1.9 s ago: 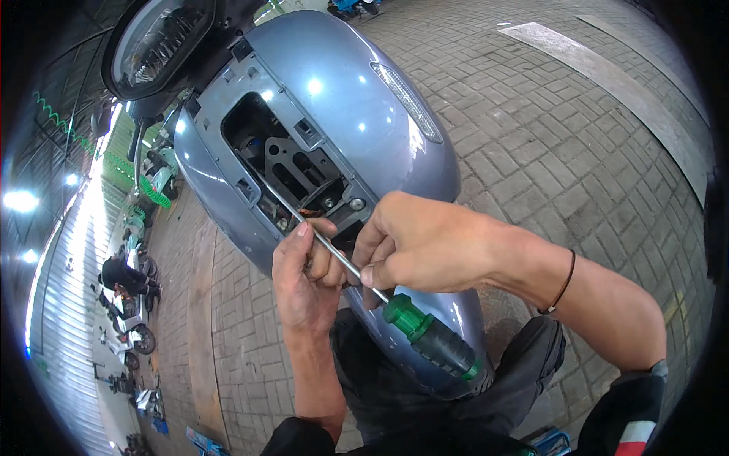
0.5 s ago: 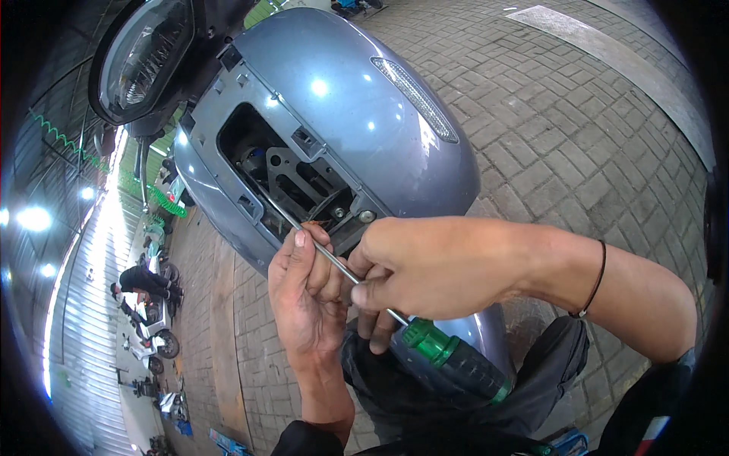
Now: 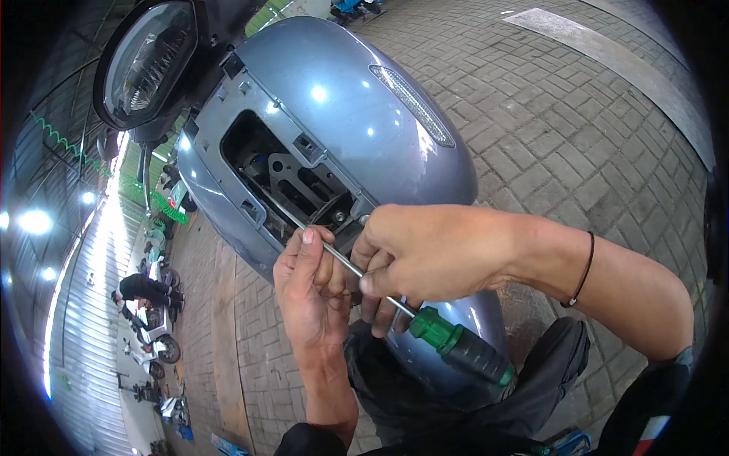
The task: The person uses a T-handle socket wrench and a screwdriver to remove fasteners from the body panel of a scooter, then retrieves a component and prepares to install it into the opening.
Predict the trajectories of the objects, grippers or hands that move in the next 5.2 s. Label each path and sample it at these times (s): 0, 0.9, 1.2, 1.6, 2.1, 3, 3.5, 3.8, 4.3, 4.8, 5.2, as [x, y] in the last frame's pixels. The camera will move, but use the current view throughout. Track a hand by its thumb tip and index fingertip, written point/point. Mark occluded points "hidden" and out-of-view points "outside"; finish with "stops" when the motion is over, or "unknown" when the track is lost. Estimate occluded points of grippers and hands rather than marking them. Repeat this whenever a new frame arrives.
long screwdriver with green and black handle: [396, 303] [392, 305] [399, 297] [392, 302] [386, 311] [390, 294] [380, 301] [379, 292] [384, 284] stops
left hand: [304, 227]/[329, 235] [302, 226]/[326, 231] [300, 225]/[325, 225] [303, 223]/[324, 229] [291, 223]/[313, 226] [277, 225]/[296, 230] [310, 238]/[340, 249] [313, 239]/[338, 249] [311, 232]/[340, 242] [306, 231]/[329, 239] [300, 234]/[325, 238]
right hand: [366, 305]/[372, 300] [367, 289]/[375, 282] [354, 284]/[363, 286] [340, 281]/[351, 277] [348, 287]/[343, 258] [283, 209]/[255, 160] [284, 205]/[260, 172] [281, 212]/[263, 186] [283, 206]/[266, 178] [278, 204]/[266, 177] [274, 195]/[264, 183]

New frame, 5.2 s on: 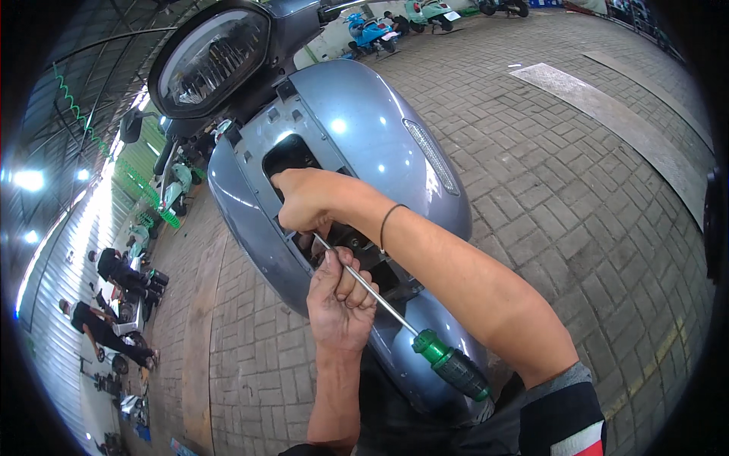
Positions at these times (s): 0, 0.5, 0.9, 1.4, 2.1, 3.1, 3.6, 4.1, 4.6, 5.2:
long screwdriver with green and black handle: [385, 304] [386, 301] [399, 287] [401, 285] [413, 300] [418, 349] [446, 358] [478, 363] [460, 363] [398, 303]
left hand: [323, 251]/[346, 257] [330, 256]/[355, 267] [362, 252]/[379, 266] [359, 249]/[382, 260] [427, 303]/[439, 320] [420, 349]/[426, 365] [422, 334]/[448, 361] [479, 343]/[485, 373] [406, 331]/[439, 336] [396, 300]/[412, 298]
right hand: [300, 215]/[287, 203] [305, 215]/[295, 204] [313, 216]/[294, 179] [322, 223]/[294, 175] [367, 233]/[341, 178] [550, 399]/[551, 399] [549, 364]/[550, 358] [510, 421]/[515, 375] [503, 434]/[520, 406] [426, 368]/[439, 340]

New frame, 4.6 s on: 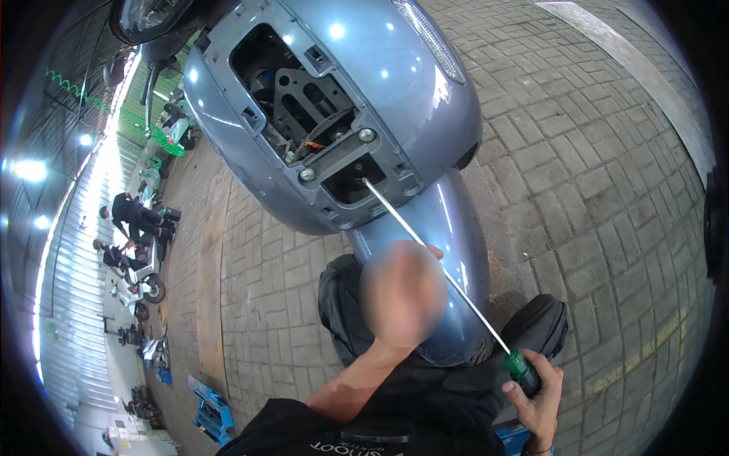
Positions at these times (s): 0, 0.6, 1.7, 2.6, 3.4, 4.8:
long screwdriver with green and black handle: [461, 293] [392, 211] [388, 225] [396, 215] [396, 218] [395, 211]
left hand: [398, 245]/[439, 256] [388, 205]/[409, 205] [234, 76]/[242, 50] [231, 69]/[227, 52] [220, 63]/[216, 50] [221, 68]/[222, 52]
right hand: [499, 387]/[522, 356] [421, 293]/[439, 261] [414, 305]/[434, 251] [414, 277]/[441, 235] [405, 287]/[434, 246] [417, 252]/[438, 229]

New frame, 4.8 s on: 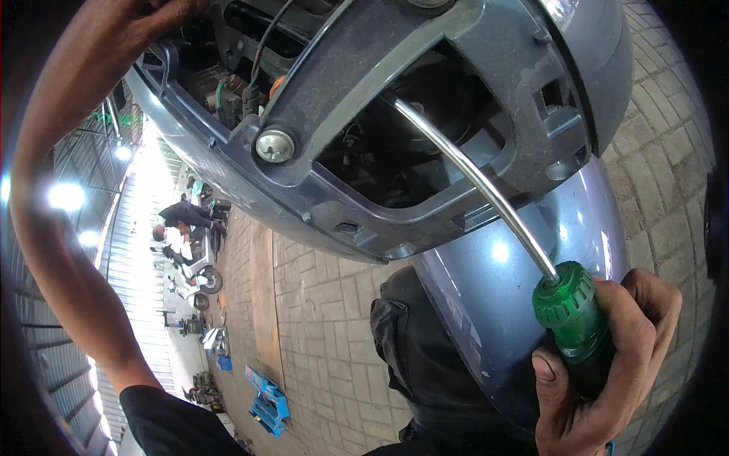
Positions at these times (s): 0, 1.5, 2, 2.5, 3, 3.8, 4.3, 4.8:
long screwdriver with green and black handle: [505, 211] [500, 205] [496, 212] [457, 185] [458, 177] [450, 165] [441, 184] [435, 180]
left hand: [154, 28]/[158, 10] [150, 30]/[162, 8] [152, 20]/outside [173, 2]/outside [190, 16]/[190, 25] [197, 21]/[196, 30] [190, 17]/[189, 33] [196, 16]/[193, 31]
right hand: [548, 303]/[602, 259] [525, 345]/[570, 257] [529, 335]/[587, 272] [513, 342]/[571, 276] [520, 327]/[568, 270] [516, 313]/[559, 251] [499, 339]/[551, 286] [505, 334]/[556, 278]

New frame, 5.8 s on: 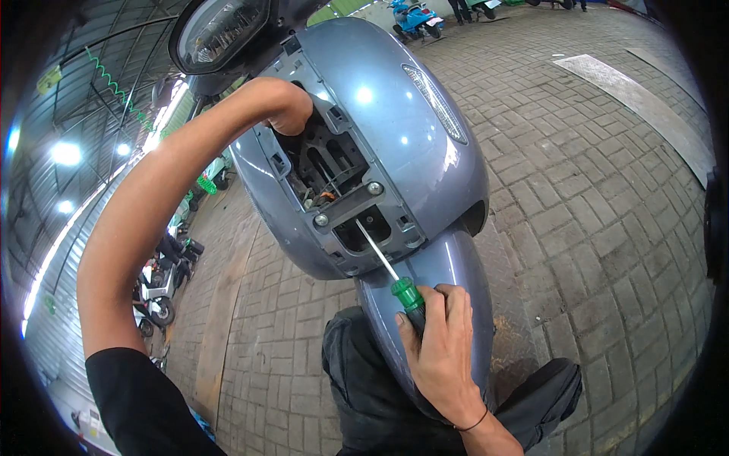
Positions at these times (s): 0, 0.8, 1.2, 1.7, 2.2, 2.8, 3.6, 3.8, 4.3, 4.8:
long screwdriver with green and black handle: [374, 244] [376, 243] [384, 240] [379, 242] [378, 245] [377, 247] [386, 257] [384, 256] [388, 255] [392, 249]
left hand: [284, 122]/[279, 124] [284, 123]/[277, 126] [283, 121]/[277, 123] [284, 127]/[278, 129] [283, 126]/[277, 128] [282, 122]/[276, 123] [273, 110]/[262, 109] stops
right hand: [402, 320]/[422, 289] [403, 318]/[423, 289] [416, 312]/[432, 281] [410, 315]/[426, 279] unknown

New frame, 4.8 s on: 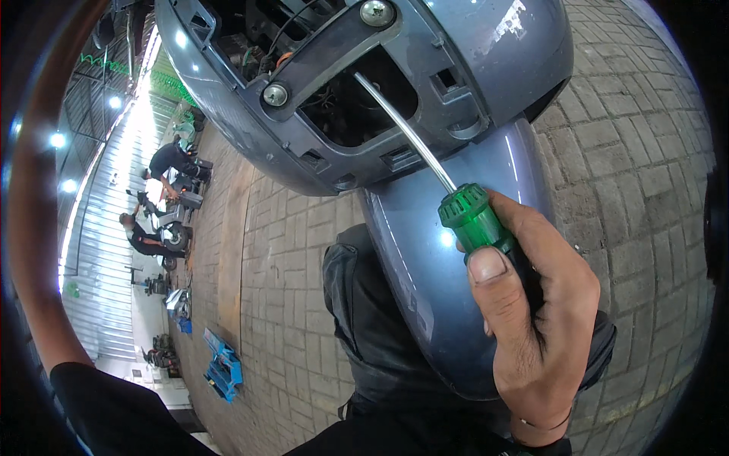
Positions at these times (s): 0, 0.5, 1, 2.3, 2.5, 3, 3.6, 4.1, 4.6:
long screwdriver with green and black handle: [419, 146] [408, 139] [382, 119] [416, 120] [403, 115] [408, 112] [438, 99] [455, 99] [451, 96]
left hand: outside outside [420, 186]/[445, 213] [454, 145]/[467, 179] [441, 141]/[470, 175] [426, 106]/[423, 136] [431, 77]/[446, 118] [434, 72]/[446, 103] [436, 76]/[449, 106]
right hand: [465, 251]/[480, 196] [478, 251]/[477, 184] [458, 249]/[490, 168] [471, 307]/[514, 219] [464, 222]/[476, 185] [456, 188]/[453, 181] [478, 155]/[479, 144] [502, 155]/[487, 142] [492, 162]/[479, 141]

